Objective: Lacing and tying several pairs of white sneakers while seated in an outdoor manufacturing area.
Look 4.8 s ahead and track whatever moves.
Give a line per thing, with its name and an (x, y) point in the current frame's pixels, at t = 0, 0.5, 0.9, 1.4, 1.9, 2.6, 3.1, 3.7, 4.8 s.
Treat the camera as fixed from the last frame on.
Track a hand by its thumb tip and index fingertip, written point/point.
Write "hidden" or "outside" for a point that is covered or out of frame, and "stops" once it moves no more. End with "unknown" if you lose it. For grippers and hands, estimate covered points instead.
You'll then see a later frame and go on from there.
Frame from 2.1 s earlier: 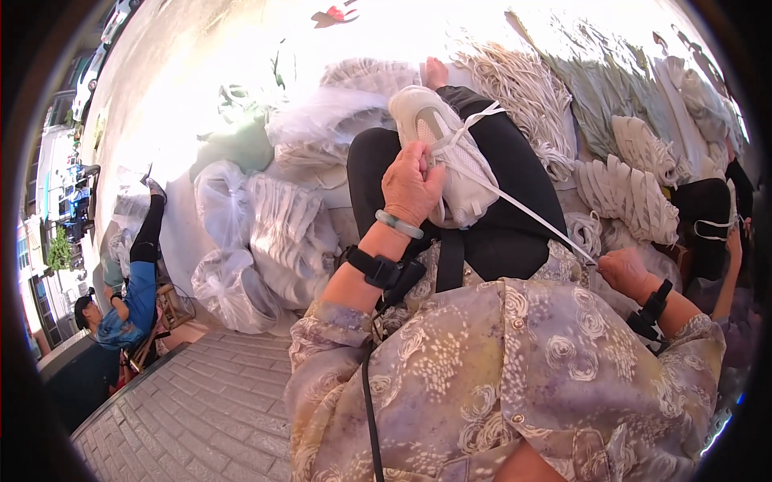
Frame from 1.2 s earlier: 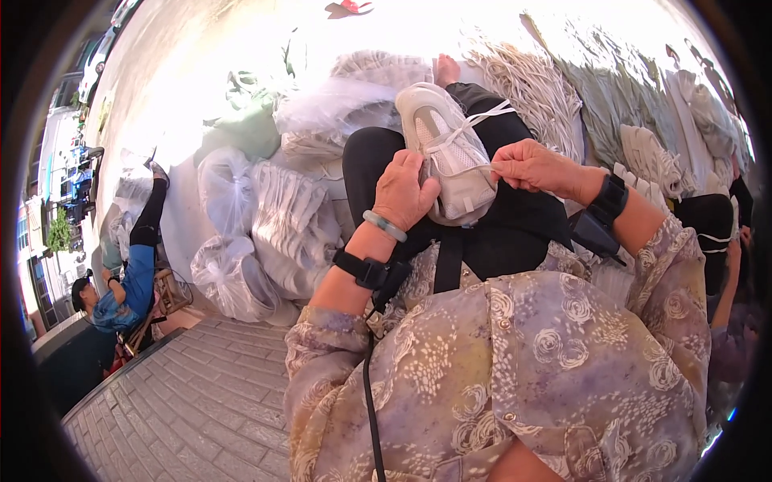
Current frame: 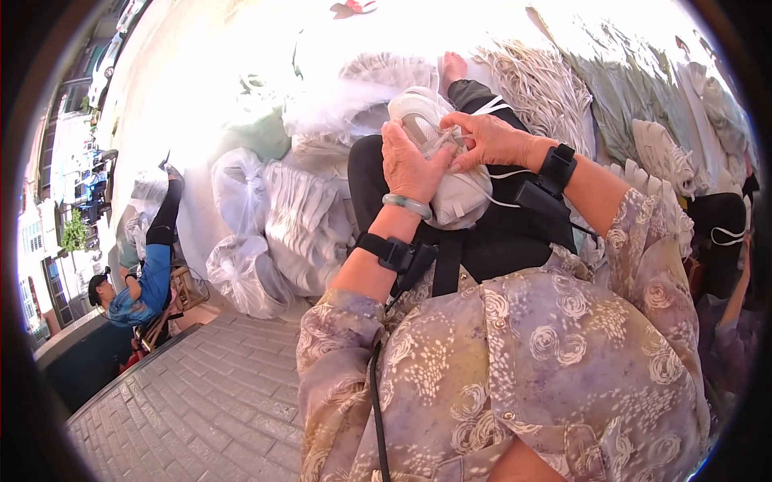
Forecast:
white sneaker: (442, 159) (450, 164) (454, 158) (451, 154) (455, 168) (454, 162) (458, 153) (459, 162) (459, 162)
white shoelace: (456, 140) (467, 129) (462, 142) (461, 144) (457, 148) (493, 154) (460, 139) (452, 141) (461, 143)
left hand: (450, 150)/(399, 120) (463, 152)/(396, 114) (464, 153)/(402, 109) (460, 151)/(405, 107) (450, 154)/(401, 104) (460, 153)/(458, 150) (453, 177)/(445, 180) (215, 289)/(222, 287) (458, 145)/(449, 133)
right hand: (455, 169)/(445, 125) (473, 157)/(470, 144) (479, 156)/(476, 146) (476, 155)/(475, 143) (476, 149)/(477, 143) (478, 153)/(470, 151) (474, 145)/(478, 146) (518, 127)/(512, 118) (469, 148)/(460, 143)

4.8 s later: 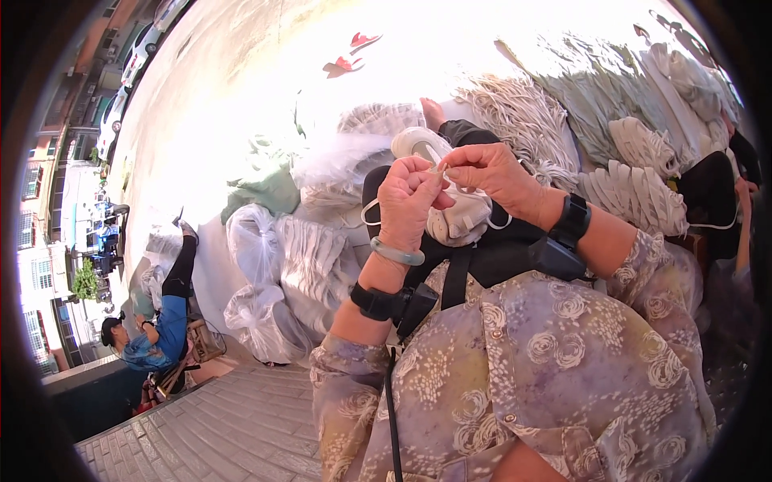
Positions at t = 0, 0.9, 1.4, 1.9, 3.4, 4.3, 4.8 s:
white shoelace: (442, 171) (441, 167) (543, 188) (546, 212) (443, 208) (470, 237) (434, 211)
left hand: (439, 172)/(431, 165) (470, 156)/(455, 122) (523, 226)/(527, 216) (516, 241)/(509, 246) (531, 278)/(519, 273) (436, 250)/(438, 245) (479, 277)/(480, 269)
right hand: (448, 174)/(441, 172) (451, 154)/(449, 153) unknown

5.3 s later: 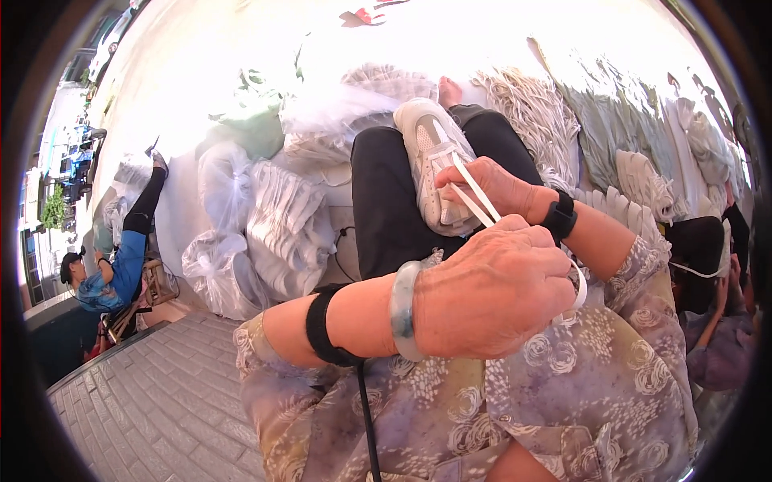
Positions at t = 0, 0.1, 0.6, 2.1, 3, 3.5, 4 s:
white shoelace: (473, 195) (480, 197) (452, 165) (453, 171) (462, 167) (440, 160) (436, 169)
left hand: (526, 320)/(541, 309) (511, 321)/(525, 310) (322, 241)/(332, 253) (423, 220)/(402, 169) (437, 227)/(426, 162) (434, 227)/(414, 167) (400, 194)/(398, 168)
right hand: (450, 195)/(444, 185) (472, 202)/(470, 197) (598, 168)/(600, 176) (463, 183)/(469, 160) (465, 184)/(474, 157) (451, 217)/(462, 170) (491, 179)/(482, 152)

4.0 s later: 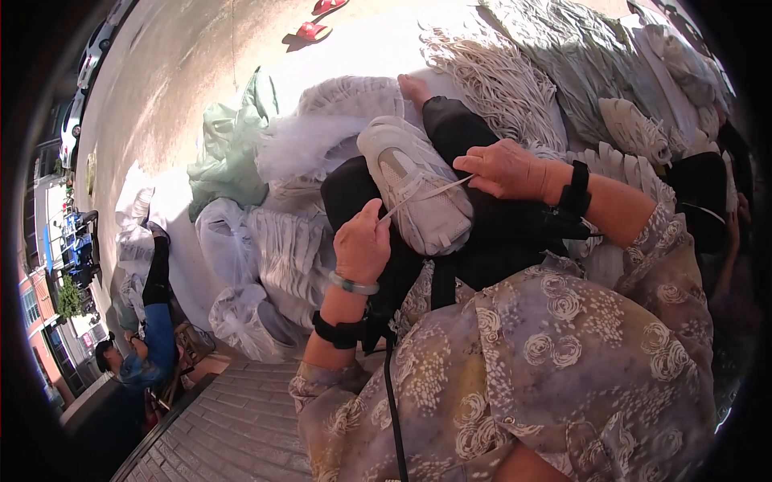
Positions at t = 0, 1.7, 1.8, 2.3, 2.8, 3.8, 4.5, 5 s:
white shoelace: (417, 193) (417, 187) (413, 189) (406, 191) (392, 208) (428, 168) (427, 170) (404, 208)
left hand: (389, 228)/(380, 203) (318, 326)/(309, 316) (304, 346)/(294, 335) (251, 396)/(247, 397) (278, 353)/(291, 370) (423, 205)/(421, 178) (418, 191)/(415, 172) (337, 173)/(374, 156)
right hand: (473, 190)/(458, 166) (637, 91)/(634, 79) (607, 64)/(604, 57) (412, 76)/(412, 74) (579, 115)/(578, 124) (441, 159)/(442, 164) (437, 169)/(445, 166) (410, 213)/(404, 224)

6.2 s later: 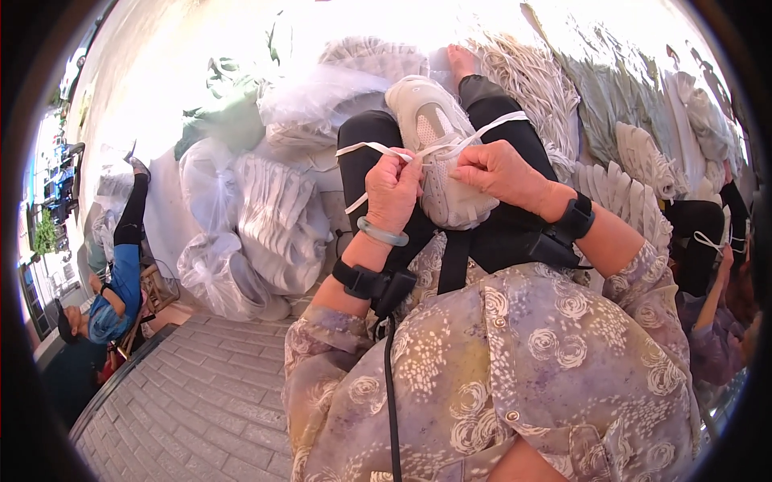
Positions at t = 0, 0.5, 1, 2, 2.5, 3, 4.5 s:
white shoelace: (442, 148) (445, 149) (446, 147) (428, 151) (429, 145) (428, 150) (452, 135)
left hand: (419, 159)/(419, 161) (422, 154)/(418, 155) (445, 186)/(422, 158) (428, 178)/(417, 172) (422, 172)/(416, 158) (422, 171)/(417, 158) (428, 172)/(428, 148)
right hand: (455, 177)/(468, 179) (468, 165)/(480, 179) (465, 163)/(473, 176) (444, 166)/(454, 161) (440, 168)/(455, 160) (439, 170)/(449, 156) (650, 203)/(653, 209)

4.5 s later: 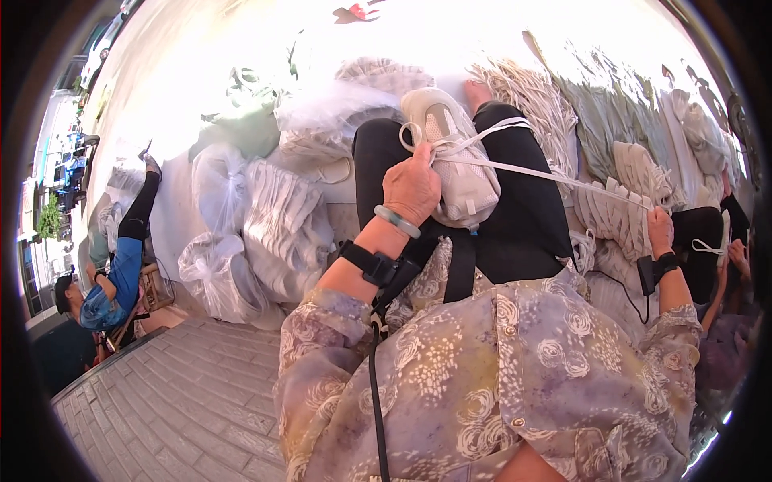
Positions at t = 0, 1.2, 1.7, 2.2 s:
left hand: (432, 170)/(432, 148) (432, 154)/(439, 140) (411, 141)/(413, 125) (411, 138)/(413, 118)
right hand: (648, 209)/(651, 215) (469, 148)/(465, 146) (476, 154)/(473, 151) (495, 179)/(493, 172)

